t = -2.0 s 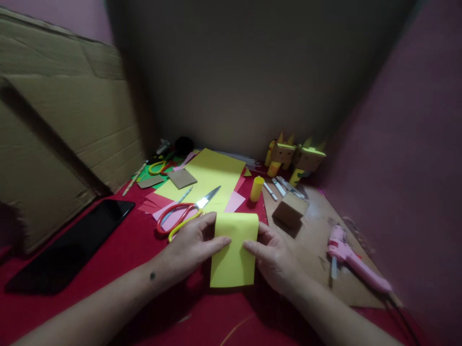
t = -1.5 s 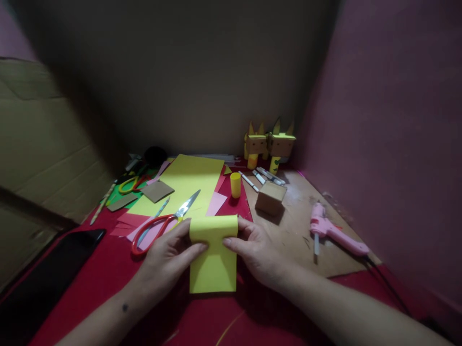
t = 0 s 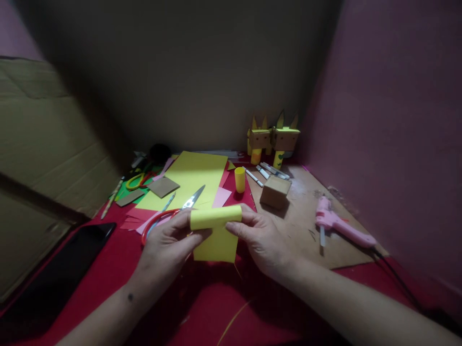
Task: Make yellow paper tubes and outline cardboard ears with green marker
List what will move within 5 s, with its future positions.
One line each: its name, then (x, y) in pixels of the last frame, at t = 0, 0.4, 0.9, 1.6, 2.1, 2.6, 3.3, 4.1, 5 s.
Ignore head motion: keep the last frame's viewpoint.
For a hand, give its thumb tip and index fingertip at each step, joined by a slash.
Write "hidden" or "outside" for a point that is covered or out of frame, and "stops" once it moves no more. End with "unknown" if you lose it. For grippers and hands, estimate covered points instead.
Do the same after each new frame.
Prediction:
yellow paper piece (tube): (216, 232) (213, 238) (214, 224) (210, 232) (221, 231) (220, 233) (219, 227) (217, 225) (219, 242)
left hand: (211, 229)/(212, 219) (210, 228)/(211, 215) (209, 229)/(209, 219) (207, 224)/(209, 223) (212, 231)/(202, 204) (213, 231)/(209, 235) (216, 234)/(214, 228) (213, 229)/(213, 231) (209, 237)/(225, 231)
right hand: (223, 225)/(216, 215) (219, 229)/(218, 218) (224, 226)/(230, 221) (221, 232)/(226, 232) (232, 218)/(231, 219) (229, 223)/(233, 223) (226, 225)/(228, 226) (225, 229)/(224, 223) (230, 237)/(230, 233)

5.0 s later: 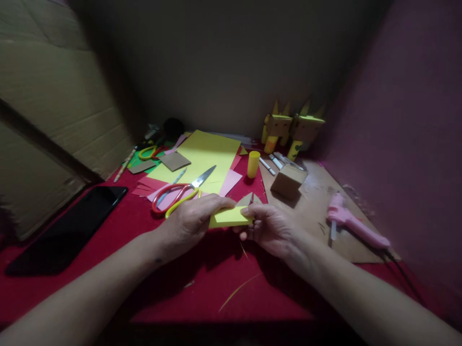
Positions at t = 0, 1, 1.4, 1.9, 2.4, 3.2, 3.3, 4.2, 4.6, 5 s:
yellow paper piece (tube): (230, 217) (225, 206) (221, 206) (221, 204) (222, 206) (216, 213) (216, 213) (219, 213) (221, 212) (222, 211)
pink hot glue gun: (346, 218) (346, 218) (344, 213) (331, 219) (304, 234) (272, 223) (272, 223) (260, 217) (267, 217) (262, 209)
left hand: (220, 211)/(237, 208) (225, 208)/(231, 198) (222, 209)/(229, 195) (218, 207)/(230, 193) (220, 209)/(232, 197) (223, 213)/(232, 209) (223, 213)/(232, 208) (220, 214)/(231, 207) stops
right hand: (241, 214)/(241, 211) (239, 203)/(239, 208) (346, 216)/(342, 201) unknown

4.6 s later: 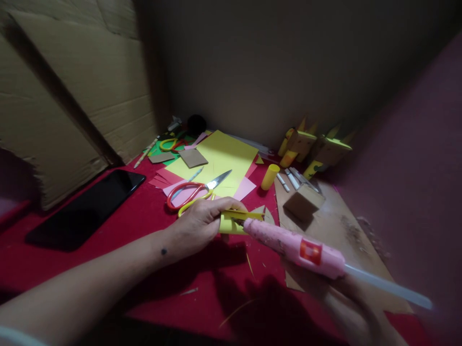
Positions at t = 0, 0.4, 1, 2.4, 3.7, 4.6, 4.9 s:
yellow paper piece (tube): (237, 222) (238, 221) (239, 221) (239, 219) (258, 237) stops
pink hot glue gun: (297, 247) (305, 245) (315, 245) (358, 258) (362, 268) stops
left hand: (235, 222)/(247, 218) (233, 218)/(248, 216) (229, 219)/(248, 214) (231, 220)/(244, 209) (259, 237)/(260, 227) (257, 233)/(260, 226) (255, 235)/(263, 229)
right hand: (304, 345)/(273, 263) (285, 317)/(266, 235) (310, 272)/(285, 228) (347, 269)/(337, 234) (304, 218)/(273, 197) (286, 225)/(276, 227) (279, 234)/(275, 229)

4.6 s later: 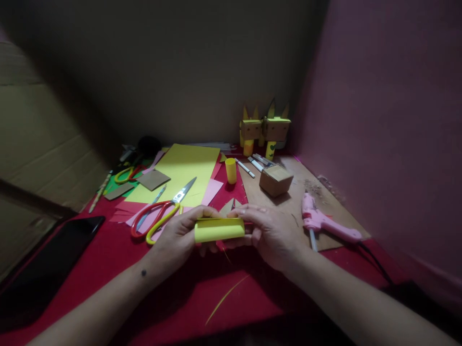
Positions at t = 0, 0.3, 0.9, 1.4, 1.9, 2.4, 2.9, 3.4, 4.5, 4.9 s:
yellow paper piece (tube): (219, 230) (219, 232) (218, 237) (215, 236) (221, 236) (220, 215) (216, 219) (217, 219) (215, 215) (217, 215)
left hand: (217, 229)/(222, 221) (215, 231)/(223, 223) (215, 236)/(223, 232) (209, 236)/(219, 233) (206, 232)/(217, 211) (209, 221)/(205, 232) (208, 224)/(202, 236) (215, 224)/(211, 229) (206, 216)/(203, 221) (208, 216)/(206, 221)
right hand: (234, 212)/(231, 217) (229, 222)/(231, 219) (220, 229)/(227, 221) (241, 222)/(251, 232) (235, 231)/(253, 236) (228, 215)/(235, 223) (221, 223)/(231, 229) (217, 226)/(218, 222) (221, 221)/(229, 225) (220, 221)/(226, 224)

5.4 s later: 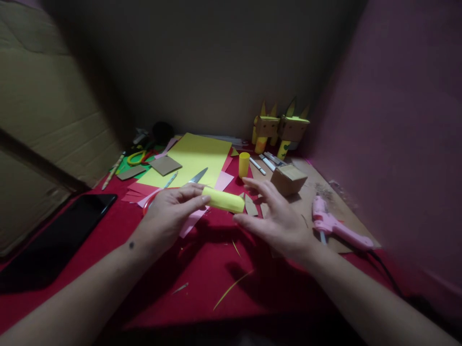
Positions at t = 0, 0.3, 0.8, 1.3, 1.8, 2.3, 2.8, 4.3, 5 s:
yellow paper piece (tube): (224, 201) (225, 208) (230, 216) (231, 214) (233, 214) (240, 213) (248, 207) (230, 217) (230, 222)
left hand: (213, 197)/(215, 202) (224, 215)/(223, 204) (229, 228)/(239, 199) (230, 228)/(244, 204) (230, 229)/(245, 208) (227, 214)/(227, 190) (226, 211)/(225, 193) (232, 219)/(235, 203) (232, 217)/(228, 209)
right hand: (236, 215)/(240, 182) (229, 224)/(221, 207) (223, 228)/(223, 212) (227, 230)/(225, 215) (224, 232)/(224, 214) (230, 216)/(229, 205) (247, 203)/(235, 198) (226, 237)/(223, 204) (221, 227)/(222, 223)

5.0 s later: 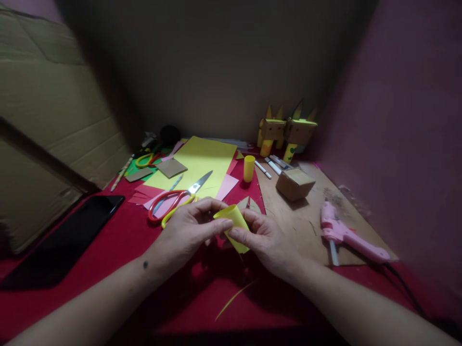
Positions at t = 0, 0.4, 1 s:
yellow paper piece (tube): (234, 228) (234, 237) (238, 237)
left hand: (235, 222)/(232, 214) (234, 225)/(233, 226) (236, 225)/(231, 229)

